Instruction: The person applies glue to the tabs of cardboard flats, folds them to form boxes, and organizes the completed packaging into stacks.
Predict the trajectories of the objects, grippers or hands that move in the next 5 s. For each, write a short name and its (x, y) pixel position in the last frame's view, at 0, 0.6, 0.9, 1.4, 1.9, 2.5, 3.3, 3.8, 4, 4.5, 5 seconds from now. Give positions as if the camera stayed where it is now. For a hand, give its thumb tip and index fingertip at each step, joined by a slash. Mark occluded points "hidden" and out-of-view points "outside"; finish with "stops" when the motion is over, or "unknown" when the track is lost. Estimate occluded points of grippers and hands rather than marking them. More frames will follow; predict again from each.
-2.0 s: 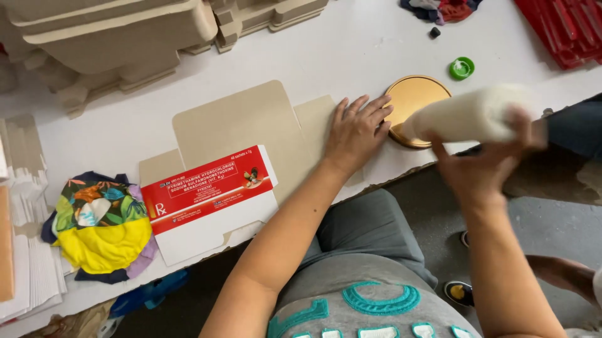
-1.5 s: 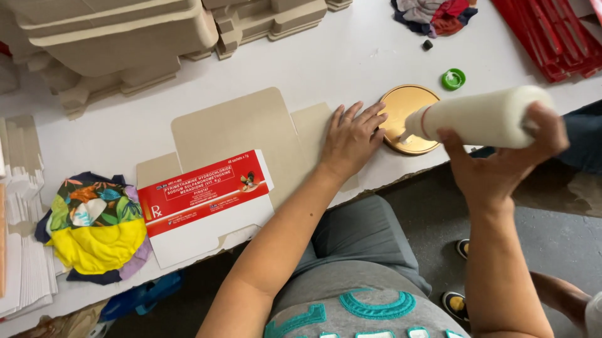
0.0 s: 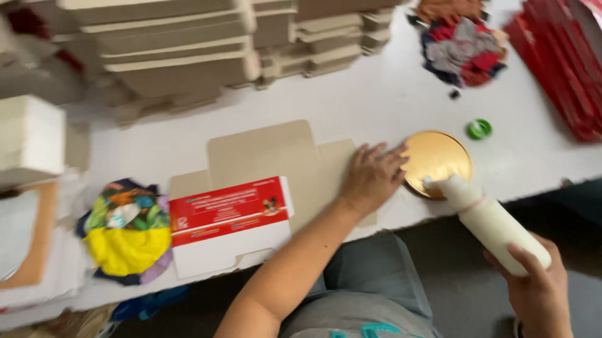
white glue bottle: (496, 228) (479, 223) (478, 227) (481, 94) (439, 91) stops
red and white printed carton flat: (259, 199) (259, 199) (259, 199) (259, 199) (267, 203) (270, 196) (271, 197) (273, 197) (267, 200) (252, 203) (255, 203)
left hand: (405, 172)/(406, 157) (403, 166)/(404, 151) (404, 166)/(406, 151) (355, 158)/(358, 143) (211, 199)/(211, 190) (223, 189)/(211, 186) (218, 188)/(206, 191) (225, 192)/(209, 193) (236, 192)/(218, 186) (258, 182)/(247, 184) (259, 181)/(249, 184)
right hand: (516, 242)/(519, 232) (507, 234)/(480, 224) (509, 237)/(467, 229) (454, 121)/(475, 95) unknown

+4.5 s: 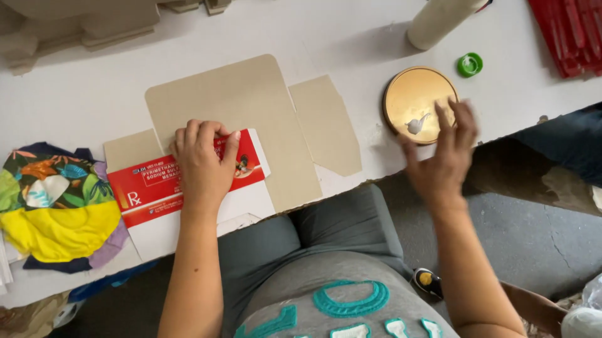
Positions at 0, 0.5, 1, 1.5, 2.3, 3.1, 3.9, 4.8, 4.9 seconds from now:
red and white printed carton flat: (230, 158) (234, 158) (237, 158) (252, 156) (255, 154) (247, 148) (249, 155) (249, 146) (249, 145)
left hand: (238, 133)/(224, 135) (240, 132)/(226, 135) (243, 132)/(230, 132) (253, 137)/(248, 133) (255, 138)/(251, 134) (249, 125)/(245, 119) (244, 134)/(241, 130) (248, 123)/(247, 117) (248, 118)/(246, 112)
right hand: (397, 139)/(428, 109) (412, 142)/(431, 115) (415, 140)/(434, 120) (289, 164)/(287, 131) (269, 183)/(264, 142) (279, 171)/(283, 128) (277, 160)/(277, 129) (269, 171)/(265, 131) (273, 181)/(267, 140)

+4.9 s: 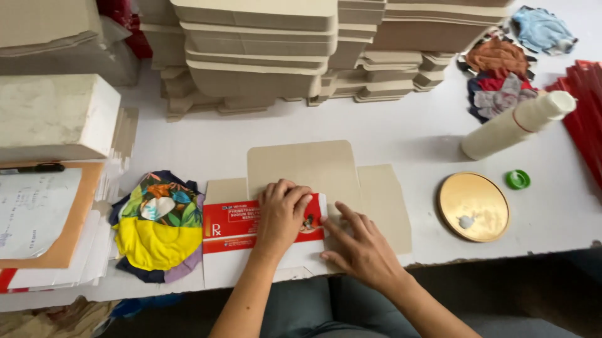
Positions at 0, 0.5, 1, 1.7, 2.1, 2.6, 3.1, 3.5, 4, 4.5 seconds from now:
red and white printed carton flat: (304, 218) (311, 207) (308, 218) stops
right hand: (323, 254)/(324, 217) (329, 265)/(332, 227) (328, 267)/(330, 229) (327, 273)/(329, 237) (330, 265)/(331, 231) (324, 217)/(326, 189) (400, 217)/(399, 200) (394, 266)/(411, 221) (404, 229)/(423, 201) (409, 201)/(422, 182)

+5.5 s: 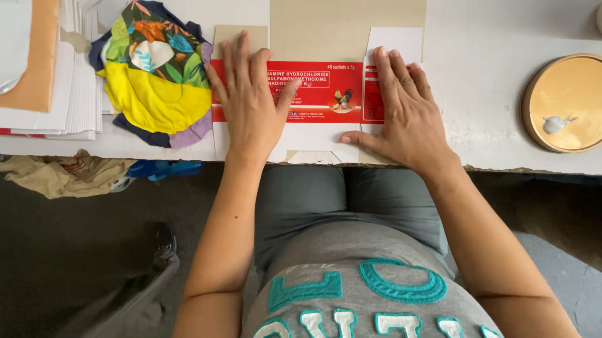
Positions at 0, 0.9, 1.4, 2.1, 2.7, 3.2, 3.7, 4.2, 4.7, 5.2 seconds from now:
yellow and floral round rag: (154, 75) (158, 77) (311, 93) (295, 155) (157, 47) stops
left hand: (299, 80)/(267, 51) (230, 68)/(216, 37) (353, 91)/(365, 57) (321, 152)/(340, 141) (277, 73)/(264, 44) (291, 80)/(274, 58) (296, 60)/(276, 54) (302, 64)/(278, 61) (306, 66)/(296, 46) (375, 122)/(370, 58)
right hand: (339, 145)/(385, 51) (375, 97)/(391, 45) (381, 93)/(394, 44) (372, 102)/(394, 46) (350, 130)/(395, 47) (348, 137)/(393, 51) (347, 138)/(394, 49) (348, 142)/(395, 49) (383, 98)/(397, 47) outside

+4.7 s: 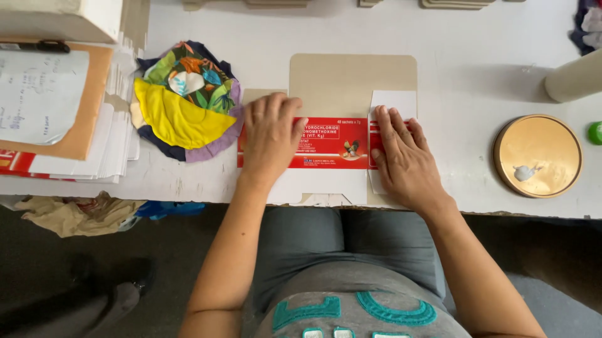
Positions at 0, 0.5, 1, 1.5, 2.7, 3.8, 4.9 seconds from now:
yellow and floral round rag: (186, 100) (186, 100) (186, 100) (186, 100) (187, 110) (354, 145) (360, 146)
left hand: (309, 122)/(300, 107) (370, 168)/(362, 117) (372, 177)/(360, 118) (373, 176)/(361, 119) (249, 117)/(233, 101) (387, 160)/(382, 113) (398, 152)/(384, 104)
right hand: (376, 149)/(384, 108) (381, 64)/outside outside outside (363, 111)/(375, 74) outside unknown

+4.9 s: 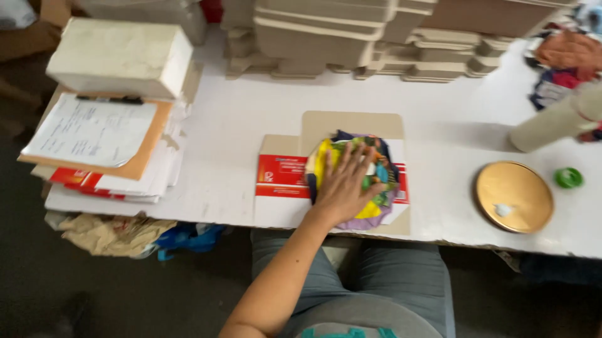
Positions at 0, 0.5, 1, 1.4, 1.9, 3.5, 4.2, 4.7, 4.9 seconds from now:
brown envelope with handwritten sheet: (94, 132) (94, 132) (116, 126) (84, 133) (8, 126) hidden (533, 56) stops
black marker pen: (109, 100) (109, 100) (109, 100) (111, 97) (113, 95) hidden hidden outside outside
left hand: (383, 185)/(370, 147) (223, 174)/(225, 163) (47, 139)/(12, 134) (17, 127)/outside outside (273, 96)/(261, 85) (311, 118)/(305, 108) (317, 124)/(312, 110) (312, 126)/(308, 114)

